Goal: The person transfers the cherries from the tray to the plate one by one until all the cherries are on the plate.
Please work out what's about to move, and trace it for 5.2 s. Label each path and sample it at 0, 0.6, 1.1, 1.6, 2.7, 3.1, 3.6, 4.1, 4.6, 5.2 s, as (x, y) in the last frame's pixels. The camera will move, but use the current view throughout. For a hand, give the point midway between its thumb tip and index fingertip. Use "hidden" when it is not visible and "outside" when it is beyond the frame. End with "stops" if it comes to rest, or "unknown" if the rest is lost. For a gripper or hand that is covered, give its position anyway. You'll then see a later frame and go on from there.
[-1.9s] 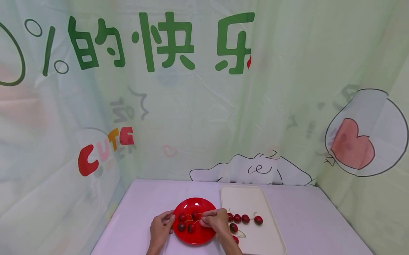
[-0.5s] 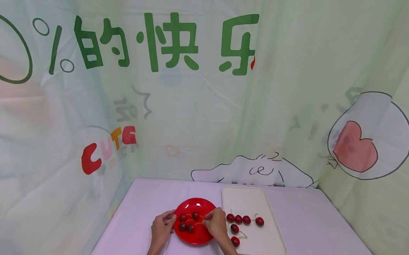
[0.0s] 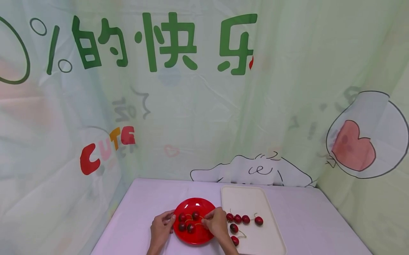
right hand: (213, 218) (216, 213) (224, 210) (239, 209) (254, 224) (252, 234) (252, 236) (253, 233) (253, 228) (256, 228)

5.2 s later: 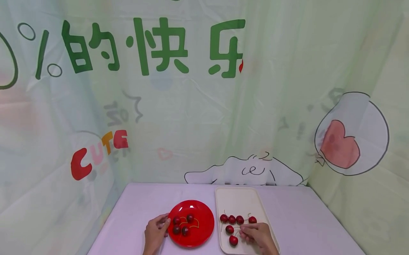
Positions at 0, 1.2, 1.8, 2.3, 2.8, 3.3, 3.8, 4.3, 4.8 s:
pair of red cherries: (231, 235) (230, 231) (227, 228) (225, 227) (218, 226) (215, 225) (209, 226) (204, 225) (200, 223)
right hand: (250, 227) (250, 226) (248, 223) (245, 222) (239, 222) (235, 220) (229, 220) (226, 217) (221, 216)

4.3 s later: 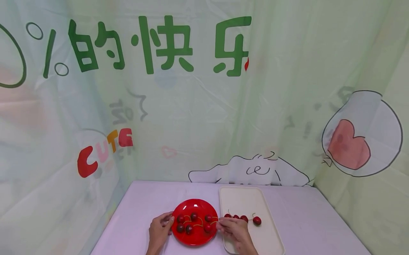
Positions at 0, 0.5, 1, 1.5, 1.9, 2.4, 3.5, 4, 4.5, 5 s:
right hand: (230, 217) (225, 216) (223, 216) (224, 219) (223, 220) (223, 221) (231, 219) (244, 215) (268, 201) (267, 205)

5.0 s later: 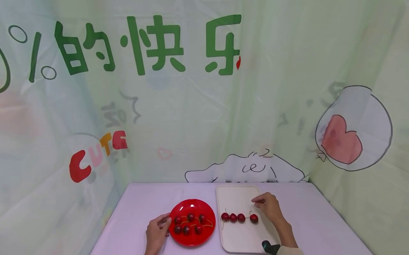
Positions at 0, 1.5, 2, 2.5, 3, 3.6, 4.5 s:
single red cherry: (254, 218) (253, 222) (250, 222) (247, 224) (246, 226) (241, 222) (237, 218)
right hand: (263, 202) (262, 213) (267, 215) (265, 218) (265, 221) (260, 221) (255, 220)

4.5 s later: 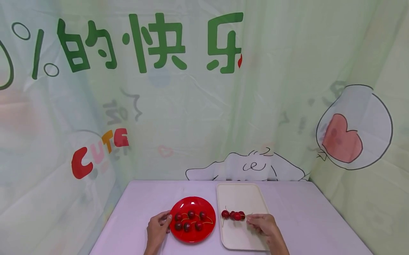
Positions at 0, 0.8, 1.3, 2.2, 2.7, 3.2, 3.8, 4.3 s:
single red cherry: (237, 216) (225, 213) (221, 213) (215, 208) (211, 207) (208, 206) (208, 210) (207, 211)
right hand: (255, 218) (244, 215) (240, 215) (234, 207) (231, 208) (227, 207) (225, 207) (225, 209)

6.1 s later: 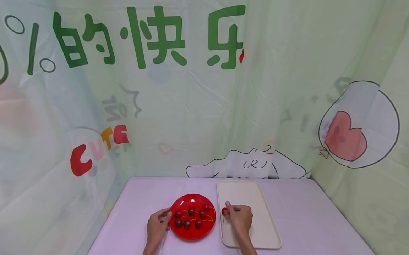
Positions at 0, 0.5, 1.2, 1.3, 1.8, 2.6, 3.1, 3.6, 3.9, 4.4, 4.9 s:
right hand: (238, 205) (261, 204) (264, 208) (263, 209) (263, 211) (263, 210) (264, 210) (264, 210) (264, 209) (264, 208) (262, 207)

